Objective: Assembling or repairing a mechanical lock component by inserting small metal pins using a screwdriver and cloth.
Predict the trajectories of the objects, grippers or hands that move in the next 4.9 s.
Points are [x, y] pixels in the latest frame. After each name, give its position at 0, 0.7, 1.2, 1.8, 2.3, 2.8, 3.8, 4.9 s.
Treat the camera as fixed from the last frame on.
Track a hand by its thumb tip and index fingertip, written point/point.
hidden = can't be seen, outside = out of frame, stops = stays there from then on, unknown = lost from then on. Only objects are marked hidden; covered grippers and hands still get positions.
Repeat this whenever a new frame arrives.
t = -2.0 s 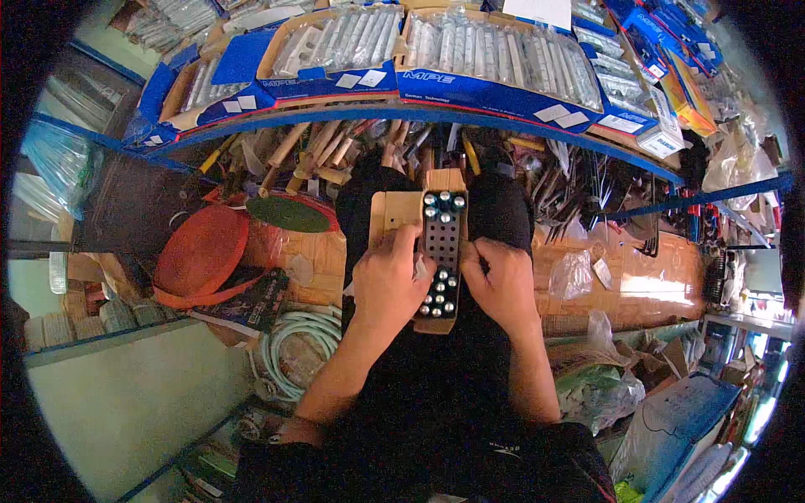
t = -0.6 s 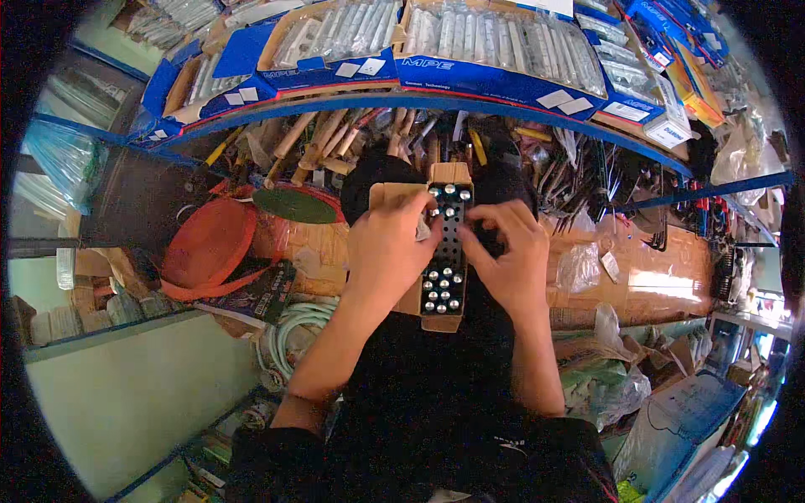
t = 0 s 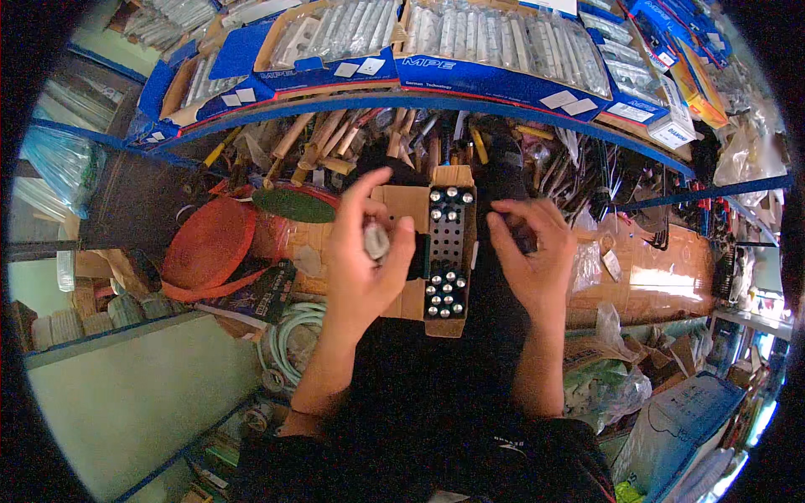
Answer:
pale pink cloth: [375, 240] [352, 277] [332, 271] [404, 251] [368, 242] [393, 227] [432, 226] [383, 177]
blue tester screwdriver: [450, 275] hidden hidden hidden [455, 277] [447, 261] [427, 221] [567, 239]
left hand: [406, 226]/[385, 176] [266, 262]/[281, 191] [357, 257]/[330, 222] [384, 212]/[402, 199] [327, 210]/[353, 184] [341, 203]/[377, 185] [347, 222]/[409, 168] [384, 208]/[395, 207]
right hand: [493, 222]/[498, 209] [443, 287]/[450, 248] [405, 318]/[398, 287] [452, 283]/[455, 269] [459, 288]/[461, 271] [462, 284]/[458, 269] [485, 258]/[478, 281] [559, 262]/[510, 256]

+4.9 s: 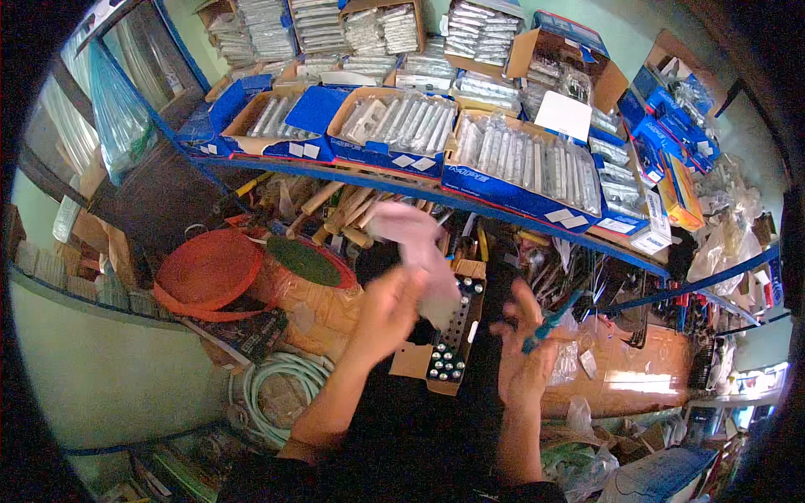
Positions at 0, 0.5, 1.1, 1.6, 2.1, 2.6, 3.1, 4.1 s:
pale pink cloth: [421, 255] [510, 277] [537, 309] [505, 309] [495, 335] [503, 289] [483, 307] [442, 338]
blue tester screwdriver: [551, 322] [476, 277] [436, 272] [511, 323] [499, 309] [499, 326] [504, 317] [427, 305]
left hand: [420, 279]/[423, 281] [461, 309]/[455, 278] [395, 261]/[423, 261] [471, 322]/[489, 315] [472, 322]/[478, 305] [477, 340]/[479, 328] [467, 332]/[473, 337] [427, 310]/[437, 302]
right hand: [543, 336]/[505, 331] [514, 300]/[501, 325] [562, 317]/[564, 282] [489, 339]/[495, 314] [516, 329]/[493, 315] [520, 315]/[508, 306] [487, 325]/[482, 317] [446, 358]/[452, 349]

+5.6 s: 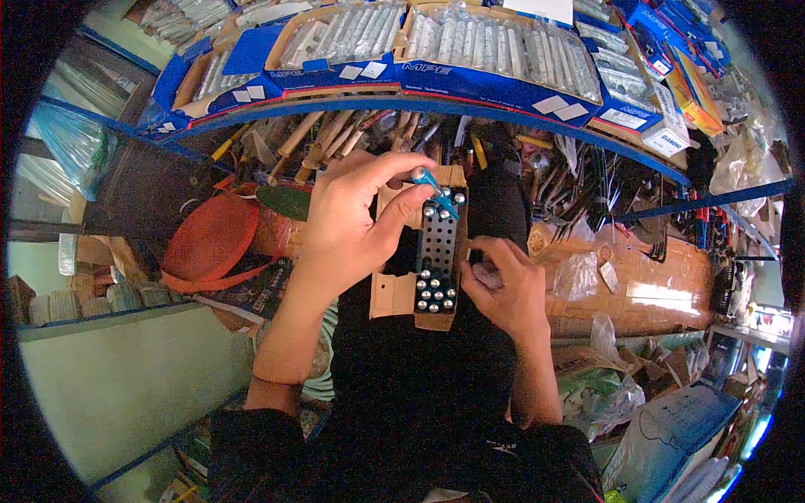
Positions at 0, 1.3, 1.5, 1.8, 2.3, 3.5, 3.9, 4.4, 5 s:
pale pink cloth: [485, 273] [494, 213] [509, 221] [498, 226] [494, 222] [489, 224] stops
blue tester screwdriver: [434, 190] [466, 195] [475, 199] [470, 205] [462, 201] [460, 211] [461, 210] [461, 214] [455, 211]
left hand: [423, 188]/[422, 165] [444, 197]/[473, 142] [447, 196]/[466, 163] [430, 198]/[437, 182] [430, 200]/[434, 185] [433, 201]/[435, 190] [442, 223]/[445, 202] [438, 223]/[438, 208] [435, 223]/[440, 204]
right hand: [466, 266]/[473, 248] [468, 208]/[471, 179] [476, 207]/[481, 184] [473, 212]/[478, 194] [464, 210]/[468, 190] [464, 217]/[461, 200] [465, 215]/[469, 200] [467, 222]/[469, 209] [464, 217]/[465, 210]

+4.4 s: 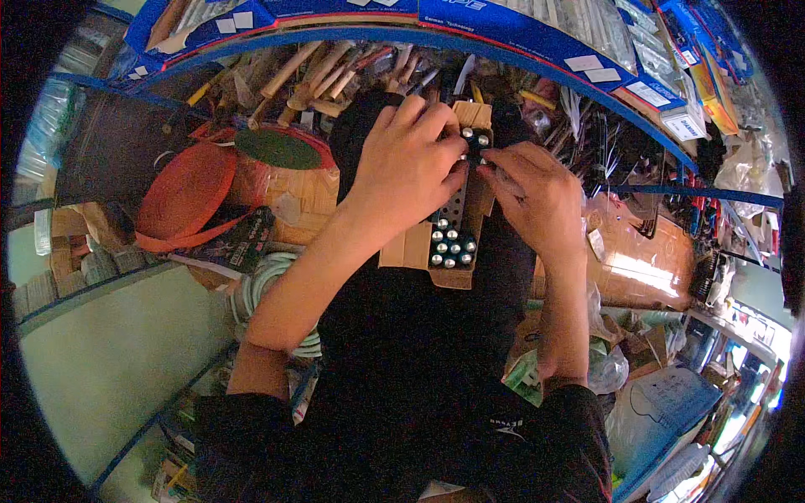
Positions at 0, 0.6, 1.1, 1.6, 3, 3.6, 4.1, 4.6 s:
open cardboard screwdriver box: [453, 211] [453, 211] [453, 211] [446, 202] [447, 180] [450, 182] [437, 177] [437, 177]
pale pink cloth: [508, 182] [509, 178] [510, 175] [492, 227] [508, 215] [510, 218] [520, 220] [519, 256]
blue tester screwdriver: [483, 161] [478, 154] [477, 144] stops
blue tester screwdriver: [443, 224] [443, 224] [443, 224] hidden [433, 207] [448, 215] [436, 204] [460, 202]
left hand: [454, 168]/[455, 152] [450, 168]/[457, 147] [439, 165]/[451, 134] [425, 203]/[415, 141] [421, 230]/[416, 209] [438, 221]/[435, 209] [404, 204]/[399, 179] [362, 211]/[385, 187]
right hand: [489, 171]/[492, 156] [484, 165]/[485, 157] [474, 173]/[497, 165] [474, 216]/[483, 223] [470, 204]/[469, 212] [477, 200]/[472, 204] [482, 203]/[485, 198] [525, 211]/[527, 187]

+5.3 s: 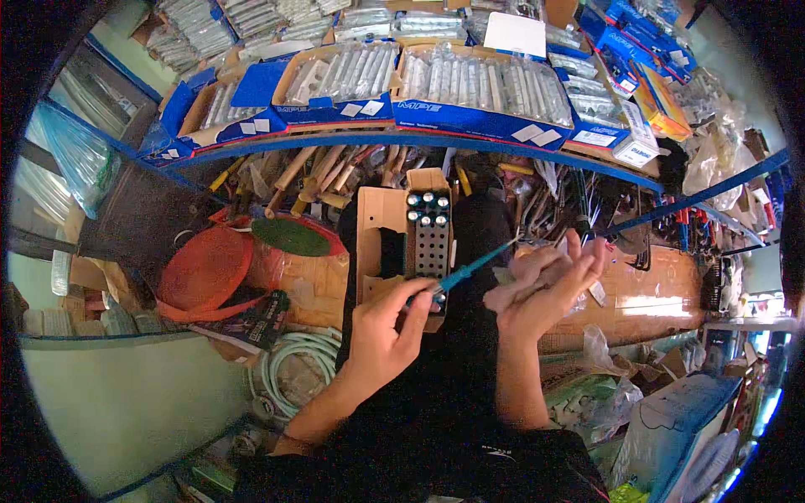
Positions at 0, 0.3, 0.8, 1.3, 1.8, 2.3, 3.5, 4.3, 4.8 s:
pale pink cloth: [526, 277] [497, 253] [509, 280] [532, 305] [622, 289] [538, 282] [404, 272] [495, 311] [525, 315]
blue tester screwdriver: [468, 270] [490, 279] [489, 291] [505, 325] [529, 320] [529, 292] [451, 255] [497, 324] [516, 329]
left hand: [433, 300]/[433, 285] [453, 309]/[452, 294] [464, 321]/[464, 302] [487, 342]/[490, 315] [491, 356]/[488, 347] [496, 327]/[493, 309] [385, 252]/[385, 230] [486, 316]/[469, 282] [493, 310]/[514, 297]
right hand: [592, 258]/[588, 234] [555, 275]/[541, 228] [514, 301]/[517, 250] [550, 294]/[515, 295] [663, 277]/[642, 259] [576, 285]/[549, 236] [504, 285]/[536, 222] [516, 360]/[524, 356] [521, 363]/[518, 368]

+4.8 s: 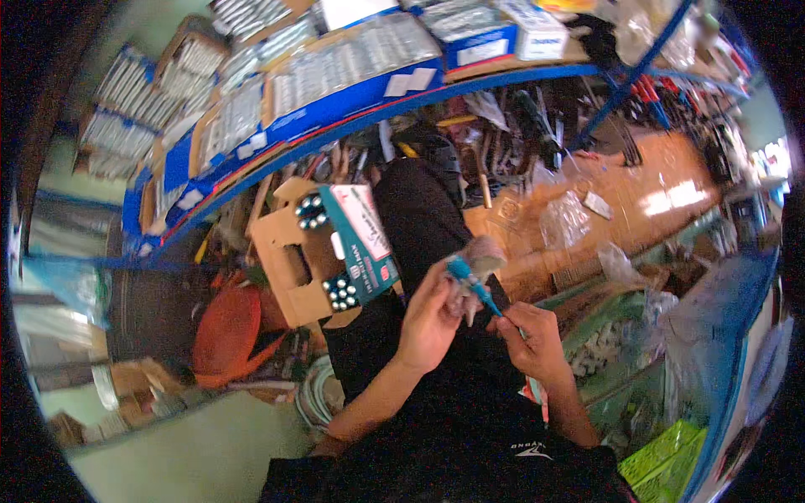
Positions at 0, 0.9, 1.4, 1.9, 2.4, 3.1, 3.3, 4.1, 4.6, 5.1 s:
open cardboard screwdriver box: [333, 249] [333, 249] [333, 249] [333, 249] [358, 244] stops
pale pink cloth: [475, 270] [487, 338] [447, 342] [300, 273] [323, 257] stops
blue tester screwdriver: [475, 288] [518, 317] [502, 324] [465, 259] [463, 170] [383, 220] [381, 221] [346, 227] [346, 236] [351, 234]
left hand: [433, 277]/[460, 254] [503, 350]/[497, 309] [460, 366]/[457, 323] [312, 263]/[305, 239] [340, 257]/[312, 230] [342, 252]/[321, 227] stops
right hand: [498, 322]/[499, 328] [501, 360]/[493, 350] [503, 368]/[481, 330] [473, 297]/[453, 272] [485, 147]/[464, 187] [374, 228]/[390, 209] [376, 225]/[385, 209] [352, 236]/[348, 217] [358, 243]/[346, 228] [365, 243]/[350, 228]

